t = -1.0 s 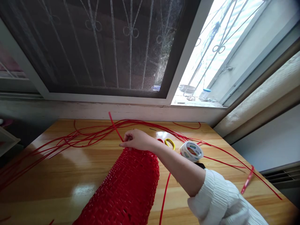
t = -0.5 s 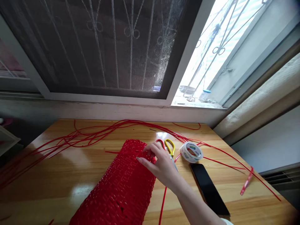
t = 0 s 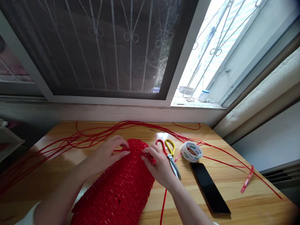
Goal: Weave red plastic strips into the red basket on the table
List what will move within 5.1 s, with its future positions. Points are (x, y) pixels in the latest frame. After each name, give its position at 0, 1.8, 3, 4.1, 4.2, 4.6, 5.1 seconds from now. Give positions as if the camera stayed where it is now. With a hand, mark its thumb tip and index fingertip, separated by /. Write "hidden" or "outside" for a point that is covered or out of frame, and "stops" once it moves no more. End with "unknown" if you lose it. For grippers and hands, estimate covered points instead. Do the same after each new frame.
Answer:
red woven basket: (120, 186) (142, 180) (128, 178) (130, 181) (130, 182) (132, 181) (133, 182)
red plastic weaving strip: hidden hidden (143, 156) (105, 155) (105, 161) (158, 141) (158, 143)
right hand: (145, 156)/(142, 155) (148, 148)/(144, 142) (144, 157)/(140, 144) (135, 161)/(130, 154) (136, 157)/(134, 155) (156, 143)/(157, 145) (144, 150)/(146, 153)

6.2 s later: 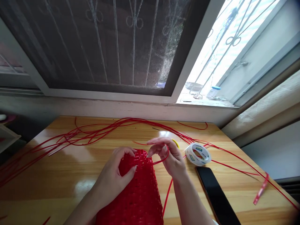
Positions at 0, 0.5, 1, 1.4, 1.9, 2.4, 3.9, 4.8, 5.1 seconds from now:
red woven basket: (133, 192) (133, 194) (133, 195) (133, 197) (132, 193) (134, 191) (134, 199) (134, 197) (136, 197)
red plastic weaving strip: (166, 153) (164, 158) (153, 168) (130, 177) (159, 171) (158, 164) (150, 161) (153, 158) (153, 158)
left hand: (132, 165)/(133, 157) (130, 168)/(131, 163) (132, 167)/(133, 165) (133, 168)/(133, 165) (131, 167)/(133, 167) (129, 167)/(133, 167) (136, 168)/(133, 159) stops
right hand: (164, 148)/(156, 144) (161, 157)/(141, 165) (145, 163)/(139, 171) (132, 170)/(133, 176) (151, 164)/(148, 168) (150, 162)/(151, 170) (148, 159)/(147, 167) (150, 155)/(150, 162) (151, 153)/(148, 158)

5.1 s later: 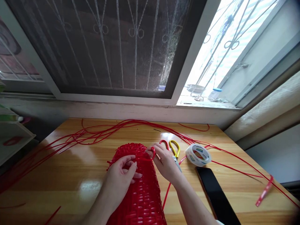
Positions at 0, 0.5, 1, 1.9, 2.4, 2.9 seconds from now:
red plastic weaving strip: (153, 155) (152, 162) (147, 163) (106, 155) (111, 151) (113, 157)
left hand: (136, 161)/(134, 157) (136, 161)/(132, 158) (131, 155)/(129, 158) (101, 155)/(97, 156) (117, 151)/(113, 151) (121, 156)/(111, 158)
right hand: (150, 151)/(147, 155) (149, 154)/(143, 154) (146, 152)/(139, 150) (140, 162)/(144, 140) (142, 155)/(143, 155) (152, 153)/(142, 153)

